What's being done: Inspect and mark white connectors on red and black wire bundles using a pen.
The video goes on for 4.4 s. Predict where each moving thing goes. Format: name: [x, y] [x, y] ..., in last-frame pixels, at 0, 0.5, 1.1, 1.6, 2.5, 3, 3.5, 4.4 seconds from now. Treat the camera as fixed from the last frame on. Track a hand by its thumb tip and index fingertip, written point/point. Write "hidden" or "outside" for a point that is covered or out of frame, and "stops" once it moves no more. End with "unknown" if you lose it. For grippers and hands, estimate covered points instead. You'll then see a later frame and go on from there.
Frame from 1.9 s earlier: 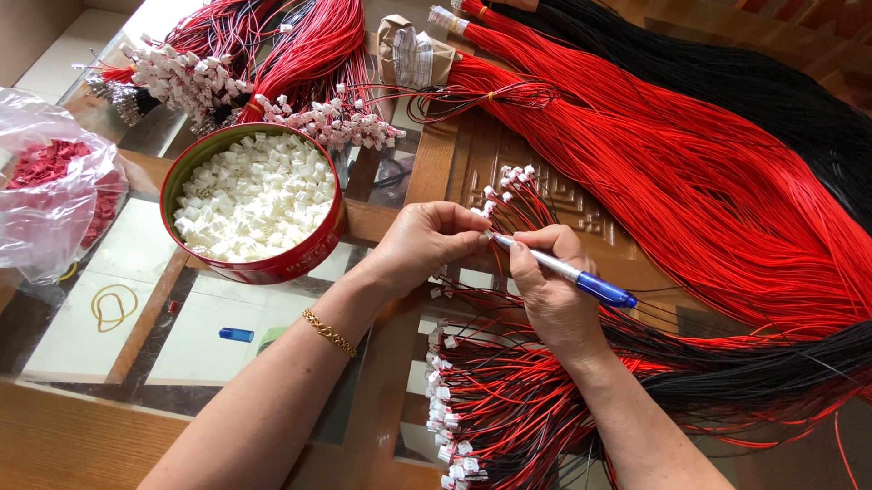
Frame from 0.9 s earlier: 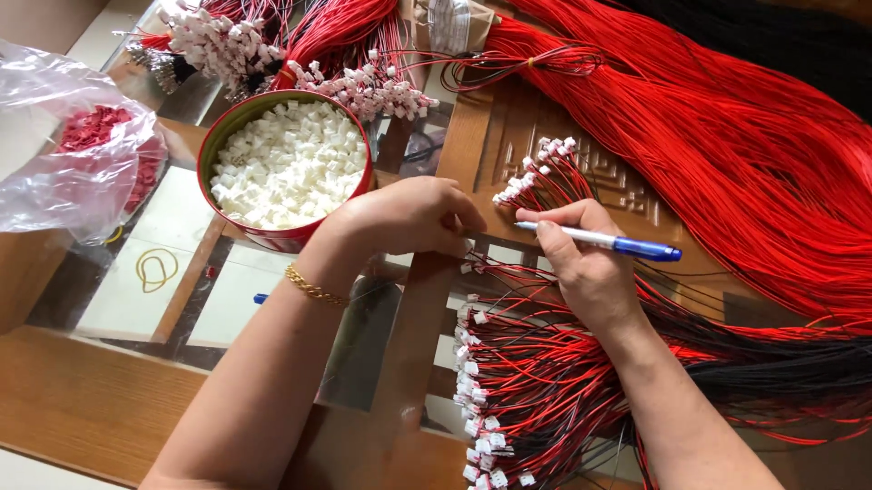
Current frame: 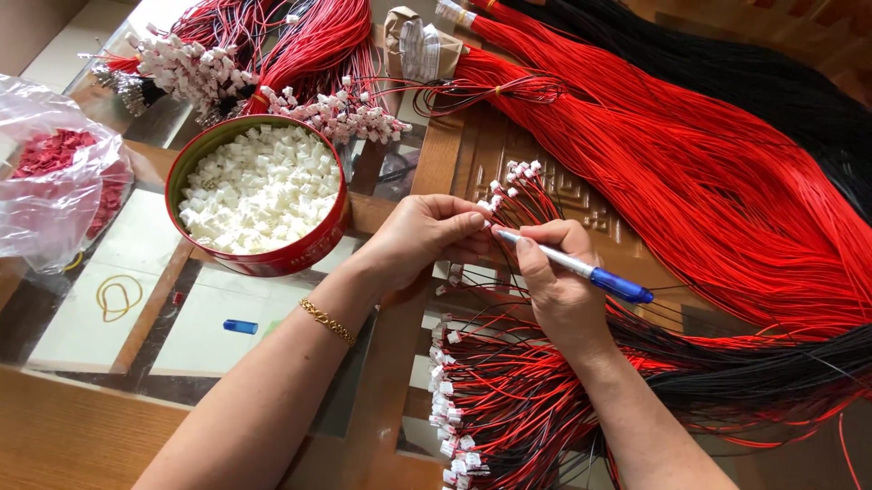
red and black wire with white connector: hidden hidden hidden hidden [468, 261] [493, 235] stops
left hand: [480, 217]/[486, 216] [483, 223]/[484, 218] [484, 225]/[485, 221] [485, 223]/[485, 222] [460, 273]/[471, 256] [488, 242]/[490, 226] [488, 231]/[486, 210] [491, 233]/[488, 214]

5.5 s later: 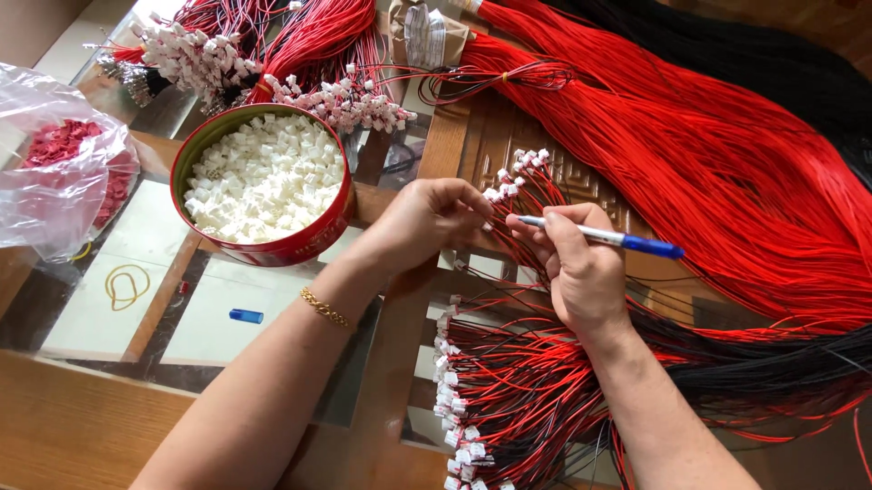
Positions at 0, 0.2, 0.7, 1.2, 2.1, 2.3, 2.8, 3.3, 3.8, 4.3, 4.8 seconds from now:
blue and white pen: [601, 235] [591, 247] [579, 261] [578, 257] [578, 260] [577, 260] [584, 267] [571, 230] [580, 236] [570, 240] [566, 242]
red and black wire with white connector: hidden hidden hidden hidden hidden hidden hidden [462, 253] [491, 204] [489, 208] [491, 212]
left hand: [477, 221]/[485, 212] [494, 221]/[496, 199] [490, 217]/[496, 202] [495, 219]/[493, 189] [496, 221]/[489, 202] [496, 221]/[489, 202] [495, 217]/[486, 198] [455, 267]/[465, 249] [486, 203]/[490, 195] [483, 209]/[488, 200] [490, 216]/[491, 204]
right hand: [551, 209]/[549, 207] [541, 224]/[542, 225] [525, 235]/[528, 234] [525, 233]/[529, 233] [524, 237]/[527, 233] [523, 236]/[526, 233] [528, 233]/[530, 239] [515, 216]/[514, 213] [525, 212]/[528, 210] [517, 220]/[520, 217] [512, 221]/[514, 219]

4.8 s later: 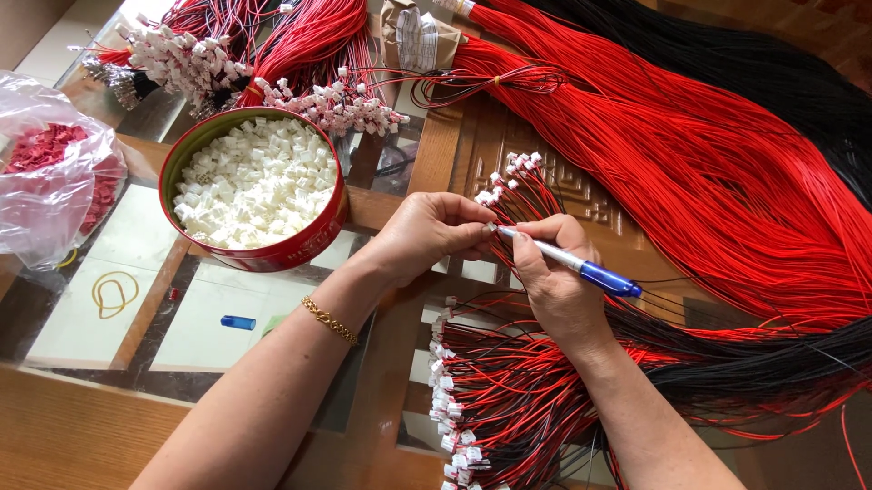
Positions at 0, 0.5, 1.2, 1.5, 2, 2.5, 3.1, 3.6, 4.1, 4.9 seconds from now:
blue and white pen: [568, 260] [566, 258] [570, 248] [585, 242] [593, 251] [588, 273] [580, 278] [579, 277] [585, 284] [582, 254]
red and black wire with white connector: hidden hidden hidden hidden hidden [454, 300] [454, 300] [454, 300] [454, 300] [479, 297]
left hand: [490, 231]/[490, 218] [490, 232]/[489, 219] [486, 226]/[483, 205] [463, 310]/[464, 294] [494, 261]/[499, 253] [495, 249]/[499, 216] [498, 251]/[495, 213] [500, 251]/[496, 212] [498, 253]/[490, 213] [458, 293]/[461, 285]
right hand: [513, 239]/[515, 235] [514, 238]/[514, 235] [511, 245]/[508, 241] [530, 226]/[528, 225] [540, 232]/[539, 228] [531, 245]/[533, 247] [523, 256]/[524, 254] [522, 256]/[525, 253] [526, 254]/[524, 255] [529, 244]/[527, 239]

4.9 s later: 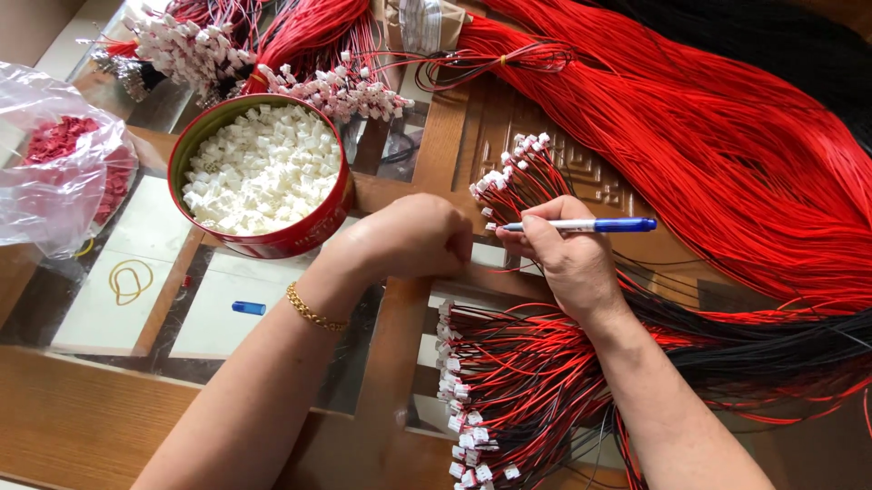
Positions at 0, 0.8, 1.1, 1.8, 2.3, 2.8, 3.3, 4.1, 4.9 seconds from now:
blue and white pen: [578, 226] [578, 245] [570, 246] [567, 248] [574, 237] [576, 214] [598, 215] [582, 247] [577, 255]
red and black wire with white connector: [467, 263] [484, 205] [482, 207] [482, 209] [483, 187] hidden hidden hidden hidden
red and black wire with white connector: hidden hidden hidden hidden hidden hidden [495, 262] [498, 220] [499, 226]
left hand: [455, 268]/[458, 260] [495, 220]/[498, 197] [500, 225]/[498, 200] [503, 227]/[499, 204] [486, 203]/[487, 181] [457, 297]/[471, 272] [486, 272]/[499, 256] [494, 229]/[492, 205] [499, 232]/[494, 209]
right hand: [525, 217]/[524, 213] [521, 220]/[522, 221] [515, 222]/[517, 222] [515, 225]/[515, 223] [511, 225]/[513, 224] [521, 213]/[519, 209] [549, 207]/[541, 206] [525, 227]/[527, 226] [520, 234]/[522, 231]

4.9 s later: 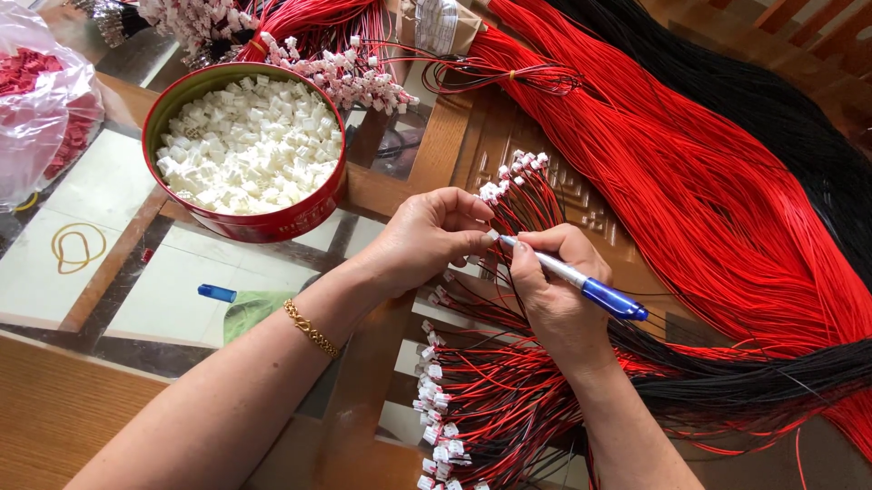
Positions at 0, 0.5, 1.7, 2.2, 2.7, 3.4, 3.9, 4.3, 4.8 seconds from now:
blue and white pen: [572, 276] [580, 277] [600, 252] [594, 270] [572, 286] [599, 290] [586, 294] [577, 308] [596, 306]
red and black wire with white connector: hidden hidden [498, 242] [495, 222] [503, 223] [505, 228] [501, 228] [512, 227] [509, 232]
left hand: [492, 242]/[488, 217] [491, 243]/[485, 217] [486, 254]/[498, 242] [489, 224]/[489, 231] [499, 223]/[492, 237] [495, 225]/[498, 229] [495, 220]/[498, 226] [518, 218]/[508, 221] [508, 221]/[502, 229]
right hand: [517, 248]/[519, 245] [523, 246]/[523, 250] [540, 232]/[535, 230] [532, 243]/[532, 244] [517, 250]/[519, 253] [550, 251]/[551, 251] [540, 258]/[543, 255] [536, 269]/[538, 266] [545, 263]/[542, 265]

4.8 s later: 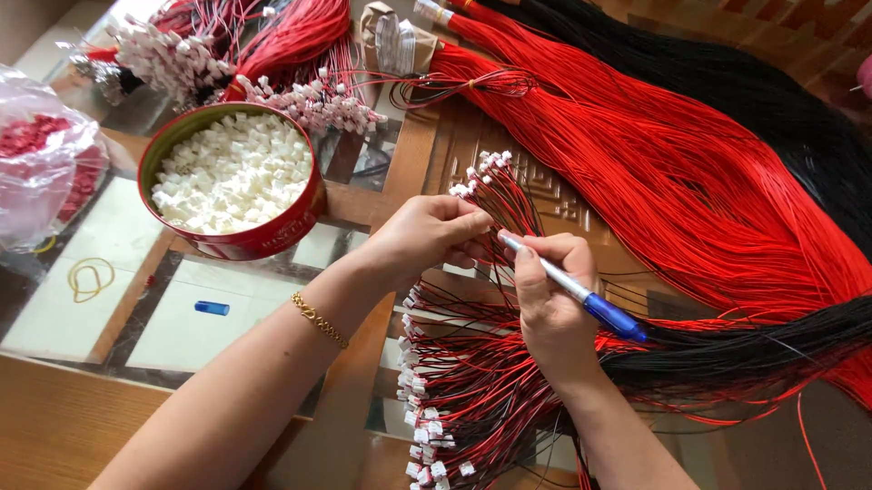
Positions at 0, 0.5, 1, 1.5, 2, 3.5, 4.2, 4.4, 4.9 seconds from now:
blue and white pen: [571, 286] [554, 273] [559, 273] stops
right hand: [520, 251]/[518, 253] [509, 238]/[514, 241] [506, 240]/[510, 245] [506, 243]/[509, 245] [509, 244]/[511, 246] [513, 234]/[517, 237] [509, 247]/[512, 249] stops

